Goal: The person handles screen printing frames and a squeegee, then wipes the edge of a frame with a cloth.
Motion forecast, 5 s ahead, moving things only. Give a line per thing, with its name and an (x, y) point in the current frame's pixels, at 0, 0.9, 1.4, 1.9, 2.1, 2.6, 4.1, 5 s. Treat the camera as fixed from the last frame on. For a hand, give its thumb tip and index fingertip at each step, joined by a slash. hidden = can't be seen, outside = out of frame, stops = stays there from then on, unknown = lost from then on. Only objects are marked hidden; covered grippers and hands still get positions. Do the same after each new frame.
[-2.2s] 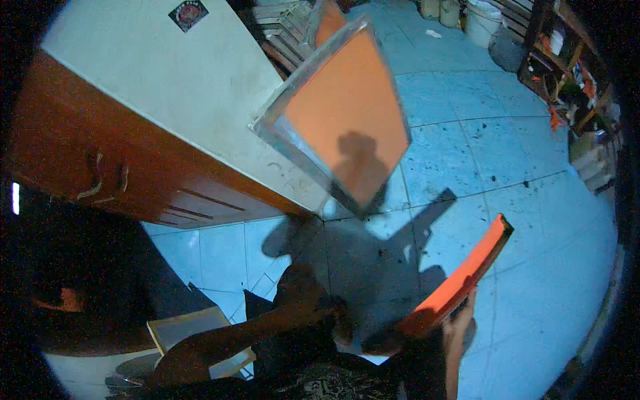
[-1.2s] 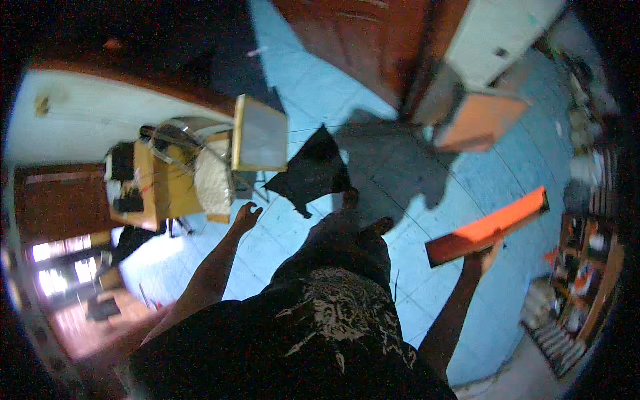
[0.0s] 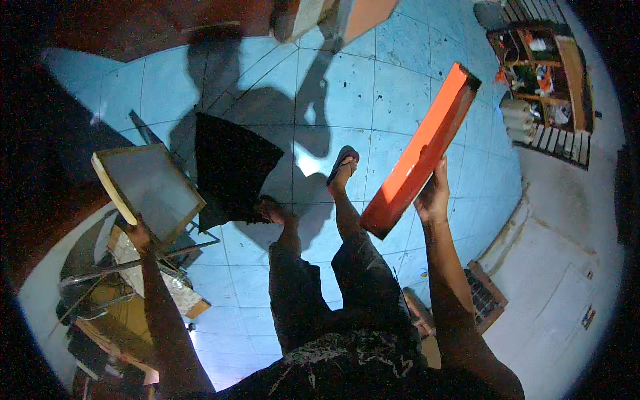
orange trough-shaped squeegee (scoop coater): (423, 150) (491, 132) (461, 109) (417, 85) (412, 83) (409, 87) (419, 88) (444, 92)
light wooden screen printing frame: (151, 194) (408, 69) (426, 51) (410, 44) (414, 43) (416, 44) (411, 46) (409, 30)
left hand: (138, 219)/(132, 215) (410, 65)/(394, 55) (429, 40)/(420, 31) (415, 30)/(406, 24) (421, 31)/(414, 26) (432, 29)/(426, 24) (420, 23)/(415, 21) outside/(441, 5)
right hand: (448, 161)/(433, 145) (501, 140)/(495, 134) (468, 115)/(465, 113) (421, 87)/(420, 88) (417, 85)/(415, 86) (414, 88)/(413, 90) (423, 88)/(421, 90) (450, 95)/(448, 94)

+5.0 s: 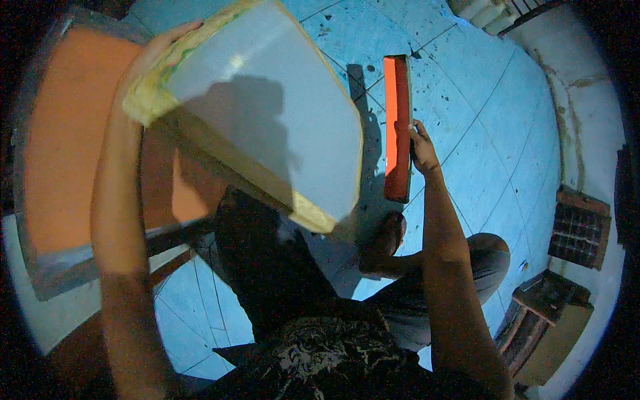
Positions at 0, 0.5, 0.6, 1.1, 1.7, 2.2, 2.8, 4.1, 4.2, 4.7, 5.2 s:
orange trough-shaped squeegee (scoop coater): (398, 128) (392, 126) (394, 125) (367, 147) (339, 141) (341, 137) (341, 135) (360, 132) (361, 133) (360, 134) (367, 126)
light wooden screen printing frame: (260, 110) (282, 99) (282, 96) (287, 131) (295, 135) (297, 139) (301, 142) (317, 140) (318, 142) (307, 150) (306, 143)
left hand: (192, 26)/(214, 40) (205, 7)/(217, 11) (219, 6)/(225, 13) (266, 19)/(267, 28) (273, 64)/(253, 63) (263, 103)/(248, 94) (272, 109)/(255, 92) (291, 113)/(277, 98) (292, 115)/(279, 102) (288, 113)/(274, 101) (284, 108)/(278, 96)
right hand: (409, 126)/(405, 121) (403, 127)/(400, 121) (405, 126)/(401, 120) (376, 143)/(373, 141) (347, 136)/(344, 136) (348, 133)/(348, 132) (346, 129)/(345, 131) (362, 126)/(363, 126) (364, 126)/(365, 126) (359, 126)/(367, 125) (364, 120)/(375, 117)

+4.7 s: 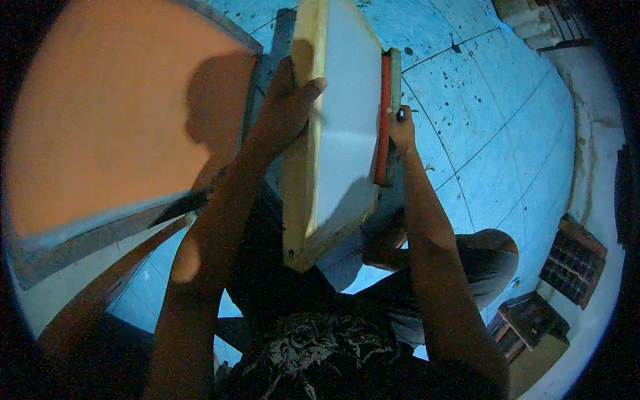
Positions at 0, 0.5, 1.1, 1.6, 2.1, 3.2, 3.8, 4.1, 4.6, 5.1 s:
orange trough-shaped squeegee (scoop coater): (388, 117) (397, 111) (398, 112) (395, 111) (393, 111) (397, 114) (419, 107) (425, 107) stops
light wooden screen printing frame: (338, 128) (336, 119) (320, 124) (314, 122) (315, 121) (317, 131) (323, 128) (328, 126) stops
left hand: (324, 82)/(308, 66) (317, 76)/(311, 61) (300, 72)/(287, 65) (284, 77)/(271, 74) (283, 78)/(273, 76) (286, 80)/(273, 81) (300, 87)/(283, 77) (304, 89)/(288, 82) (309, 85)/(292, 81) (308, 83)/(292, 77)
right hand: (388, 109)/(397, 110) (395, 104)/(407, 103) (396, 103)/(406, 102) (390, 102)/(403, 101) (389, 102)/(400, 101) (392, 103)/(405, 102) (416, 99)/(431, 100) (422, 100)/(436, 100) (425, 102)/(439, 100) (427, 99)/(441, 98)

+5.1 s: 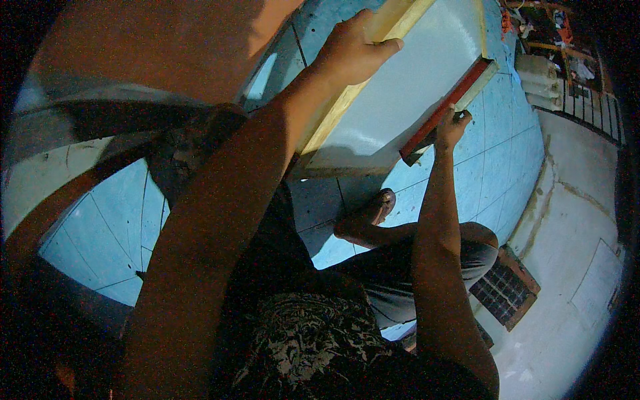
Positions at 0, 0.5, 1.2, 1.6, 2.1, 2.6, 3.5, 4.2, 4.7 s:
orange trough-shaped squeegee (scoop coater): (448, 110) (448, 110) (427, 89) (418, 88) (418, 88) (417, 86) (415, 66) (412, 51) (410, 38)
light wooden screen printing frame: (398, 88) (400, 89) (372, 80) (362, 81) (366, 81) (367, 82) (375, 70) (376, 64) (379, 58)
left hand: (401, 44)/(379, 30) (407, 46)/(384, 19) (378, 19)/(346, 5) (364, 20)/(335, 11) (367, 16)/(335, 14) (362, 14)/(355, 15) (381, 3)/(363, 8) (390, 8)/(368, 8) (389, 11)/(368, 11)
right hand: (451, 104)/(459, 109) (452, 105)/(460, 109) (427, 80)/(436, 84) (416, 78)/(426, 80) (416, 77)/(426, 82) (415, 75)/(426, 77) (414, 50)/(423, 55) (414, 32)/(424, 39) (415, 16)/(423, 22)

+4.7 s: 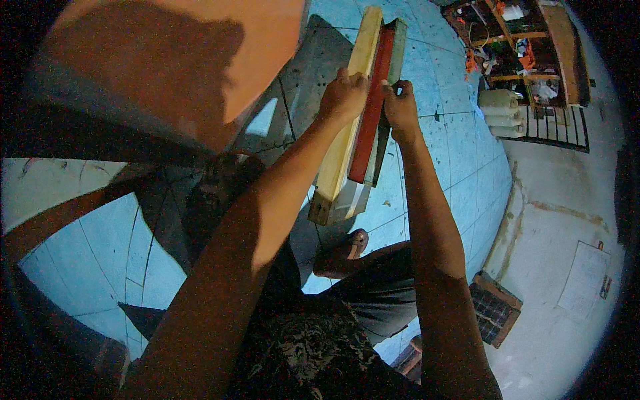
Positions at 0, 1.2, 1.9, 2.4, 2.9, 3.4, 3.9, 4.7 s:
orange trough-shaped squeegee (scoop coater): (378, 100) (376, 99) (409, 115) (402, 148) (364, 153) (360, 158) (355, 156) (393, 152)
light wooden screen printing frame: (352, 118) (347, 119) (351, 126) (342, 133) (358, 144) (353, 160) (369, 168) (381, 167)
left hand: (362, 77)/(345, 75) (354, 78)/(346, 78) (339, 78)/(335, 80) (331, 81)/(327, 84) (351, 87)/(344, 91) (341, 108)/(333, 111) (374, 120)/(358, 118) (404, 142)/(386, 128)
right hand: (383, 81)/(390, 85) (386, 76)/(389, 82) (432, 104)/(422, 100) (418, 147)/(413, 143) (371, 148)/(369, 148) (366, 152)/(364, 151) (358, 154)/(358, 152) (407, 150)/(401, 143)

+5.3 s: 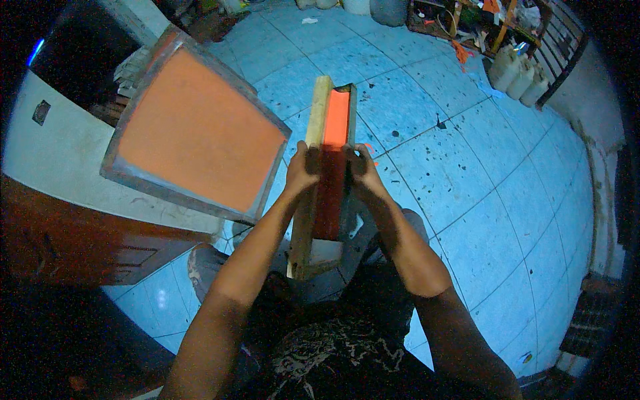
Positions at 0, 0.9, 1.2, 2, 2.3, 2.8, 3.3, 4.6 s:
orange trough-shaped squeegee (scoop coater): (335, 160) (272, 187) (270, 189) (313, 182) (310, 204) (310, 207) (301, 205) (332, 184)
light wooden screen printing frame: (313, 180) (252, 210) (255, 212) (263, 211) (266, 215) (265, 216) (270, 218) (275, 222)
left hand: (322, 169)/(306, 151) (250, 181)/(242, 183) (258, 185)/(242, 184) (226, 188)/(231, 197) (226, 195)/(230, 202) (226, 194)/(231, 203) (247, 192)/(239, 189) (239, 198)/(239, 204)
right hand: (347, 156)/(348, 146) (280, 175)/(281, 173) (279, 174)/(277, 176) (322, 177)/(319, 177) (315, 197)/(314, 196) (310, 204)/(316, 198) (304, 199)/(306, 197) (342, 176)/(335, 176)

